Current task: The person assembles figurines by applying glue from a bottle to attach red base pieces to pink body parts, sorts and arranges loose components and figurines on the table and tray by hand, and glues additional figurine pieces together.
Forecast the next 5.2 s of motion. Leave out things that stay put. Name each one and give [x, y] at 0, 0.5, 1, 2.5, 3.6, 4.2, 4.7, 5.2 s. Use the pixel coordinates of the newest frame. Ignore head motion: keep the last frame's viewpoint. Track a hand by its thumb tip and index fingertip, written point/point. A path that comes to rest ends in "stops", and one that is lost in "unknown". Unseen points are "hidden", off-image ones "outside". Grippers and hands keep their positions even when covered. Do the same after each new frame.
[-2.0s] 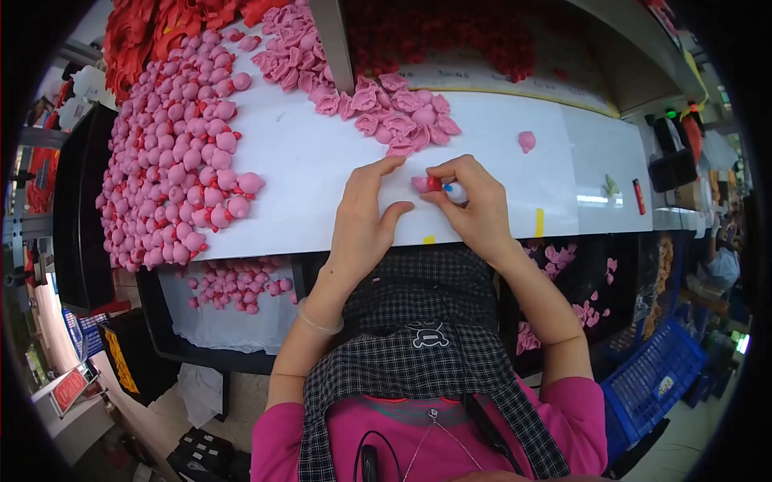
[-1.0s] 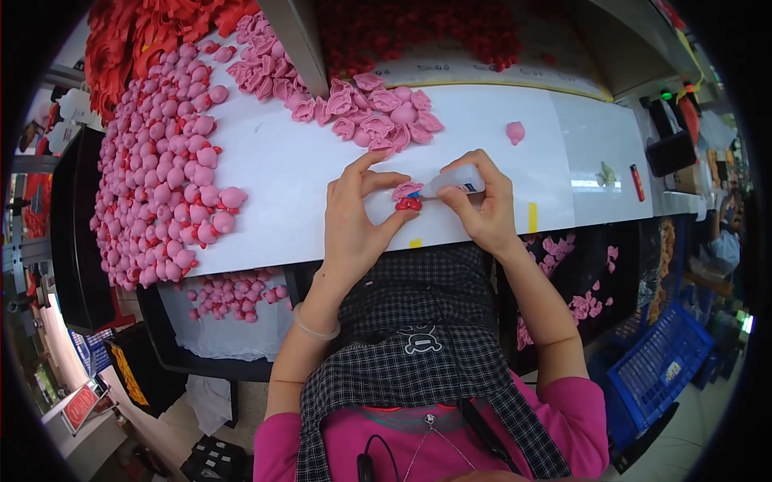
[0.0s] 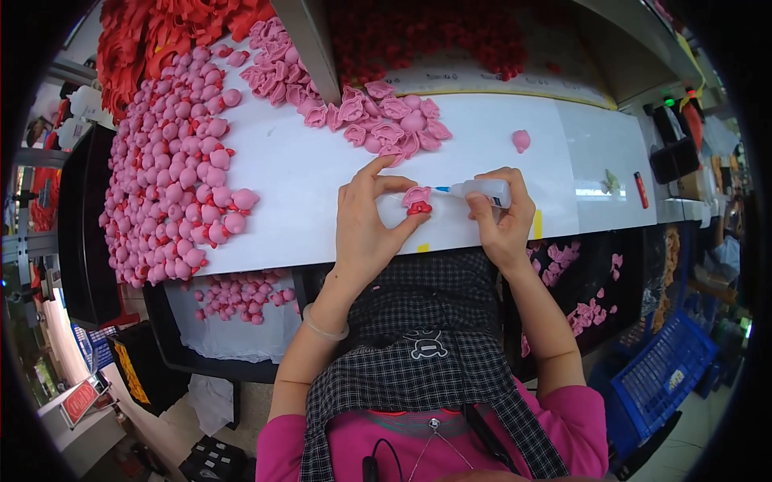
white glue bottle with blue tip: [482, 192] [486, 205] [535, 143] [469, 199] [456, 213] [459, 208] [442, 217] [454, 233]
pink figurine body with red base: [417, 201] [420, 199] [418, 200] [422, 205] [403, 207] [410, 206] [372, 203] [372, 204]
rounded pink shell piece: [521, 140] [521, 140] [518, 139] [420, 204] [398, 207] [406, 205] [369, 206] [374, 210]
left hand: [420, 215]/[393, 159] [423, 213]/[396, 156] [421, 213]/[395, 158] [406, 216]/[395, 214] [406, 221]/[400, 195] [407, 221]/[405, 197] [340, 206]/[356, 189] [358, 219]/[376, 187]
right hand: [463, 193]/[476, 185] [464, 205]/[479, 197] [524, 150]/[530, 139] [424, 221]/[430, 192] [406, 224]/[435, 191] [414, 220]/[446, 185] [379, 227]/[416, 191] [396, 220]/[436, 199]

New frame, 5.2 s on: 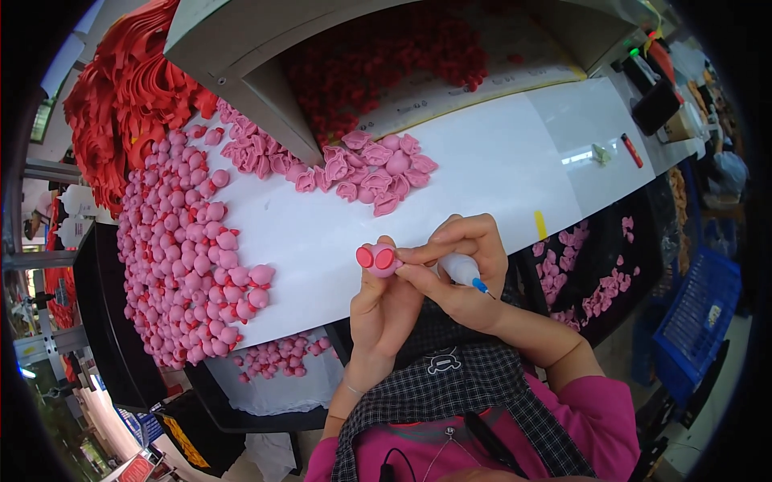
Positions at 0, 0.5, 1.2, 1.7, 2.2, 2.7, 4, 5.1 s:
white glue bottle with blue tip: [460, 268] [478, 275] [482, 275] [479, 253] [497, 262] [568, 162] [631, 144] [631, 144]
pink figurine body with red base: [379, 259] [397, 266] [401, 266] [425, 260] [435, 269] [314, 253] [272, 250] [272, 250]
rounded pink shell piece: [381, 266] [400, 271] [406, 264] [421, 261] [435, 269] [314, 253] [272, 250] [272, 250]
handful of pink shell pieces: hidden hidden hidden hidden hidden [542, 285] [542, 285] [554, 304]
left hand: [370, 276]/[378, 240] [388, 276]/[388, 247] [405, 285]/[394, 248] [406, 266]/[414, 253] [440, 279]/[423, 263] [317, 250]/[302, 248] [531, 296]/[536, 281] [528, 318]/[546, 266]
right hand: [405, 267]/[435, 242] [418, 277]/[457, 254] [418, 281]/[463, 252] [424, 281]/[453, 234] [451, 270]/[476, 239] [555, 173]/[547, 148] [612, 257]/[621, 246] [553, 335]/[573, 285]

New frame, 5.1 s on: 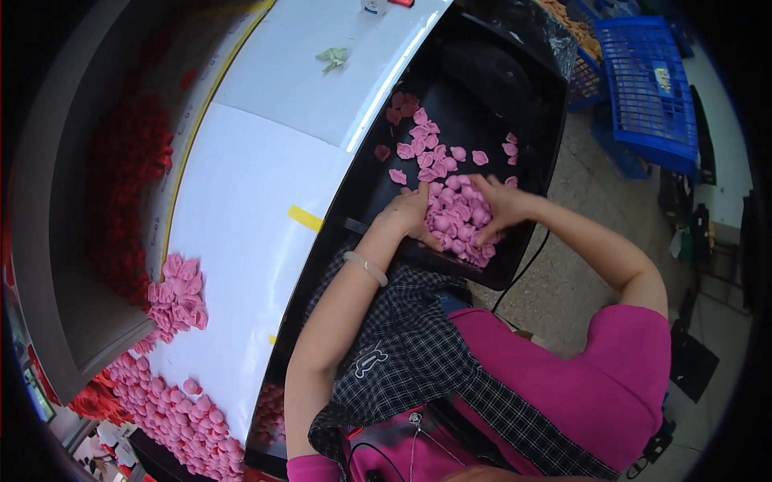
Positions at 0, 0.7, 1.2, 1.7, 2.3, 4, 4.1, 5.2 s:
handful of pink shell pieces: [458, 214] [454, 198] [312, 90] [249, 136] [249, 136] [252, 127] [246, 136] [255, 134]
handful of pink shell pieces: hidden [418, 186] [418, 186] [418, 186] [446, 222] [241, 131] [234, 141] [254, 130]
left hand: [436, 253]/[422, 184] [444, 236]/[439, 179] [333, 154]/[296, 83] [328, 179]/[312, 129] [422, 246]/[413, 180] [207, 241]/[182, 227] [190, 268]/[174, 259] [93, 288]/[82, 271]
right hand: [482, 244]/[467, 177] [451, 237]/[445, 181] [322, 147]/[283, 77] [420, 96]/[415, 87] [458, 237]/[440, 188] [276, 126]/[219, 87] [273, 135]/[220, 101] [237, 360]/[217, 366]

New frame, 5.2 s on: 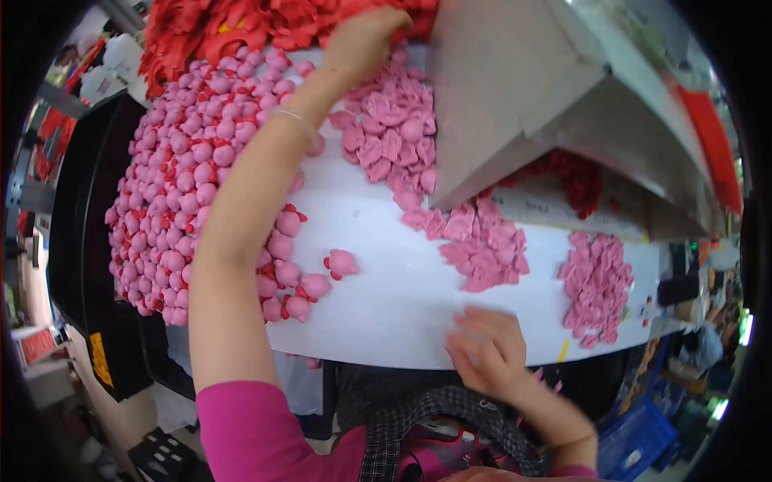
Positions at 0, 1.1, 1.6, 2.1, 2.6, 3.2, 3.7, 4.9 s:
left hand: [383, 41]/[406, 25] [367, 36]/[394, 18] [351, 41]/[389, 24] [352, 44]/[384, 26] [333, 68]/[331, 54] [337, 66]/[318, 61] [351, 87]/[357, 69] [305, 127]/[310, 114]
right hand: [449, 340]/[451, 329] [399, 52]/[418, 35] [412, 44]/[427, 39] [387, 56]/[401, 41] [394, 50]/[413, 40] [393, 50]/[402, 48] [360, 64]/[382, 59] [342, 70]/[364, 57]

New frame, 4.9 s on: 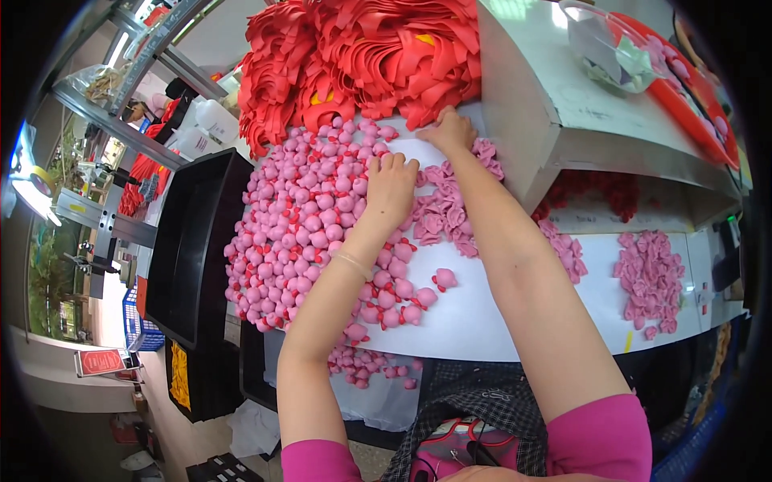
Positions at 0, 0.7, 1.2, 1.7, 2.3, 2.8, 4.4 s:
pile of pink and red figurines: [311, 223] [311, 223] [311, 223] [311, 223] [327, 224] [337, 226] [355, 215]
left hand: [409, 179]/[411, 168] [437, 231]/[441, 210] [467, 290]/[472, 268] [419, 274]/[421, 270] [373, 267]/[364, 246] [274, 229]/[262, 217] [312, 133]/[309, 127]
right hand: [426, 131]/[441, 118] [428, 161]/[432, 137] [437, 200]/[436, 181] [444, 208]/[438, 192] [426, 326]/[412, 300] [356, 362]/[333, 308] [320, 232]/[322, 209]

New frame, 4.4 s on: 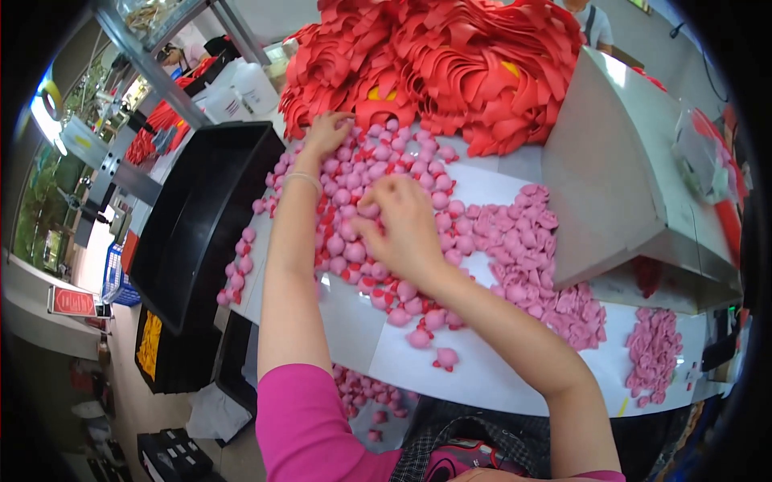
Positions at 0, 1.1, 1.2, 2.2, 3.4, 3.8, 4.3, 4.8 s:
pile of pink and red figurines: [368, 223] [378, 235] [375, 236] [384, 224] [405, 241] [402, 228] [322, 264] [330, 269]
left hand: [350, 127]/[347, 120] [300, 161]/[298, 151] [297, 158]/[295, 148] [237, 273]/[228, 259] [372, 247]/[362, 224] [449, 168]/[442, 151] [343, 230]/[339, 213] [446, 194]/[443, 194]
right hand: [351, 241]/[360, 216] [345, 375]/[316, 326] [342, 378]/[313, 331] [327, 358]/[308, 297] [451, 402]/[477, 360] [408, 368]/[444, 296] [361, 355]/[358, 285] [383, 289]/[398, 241]

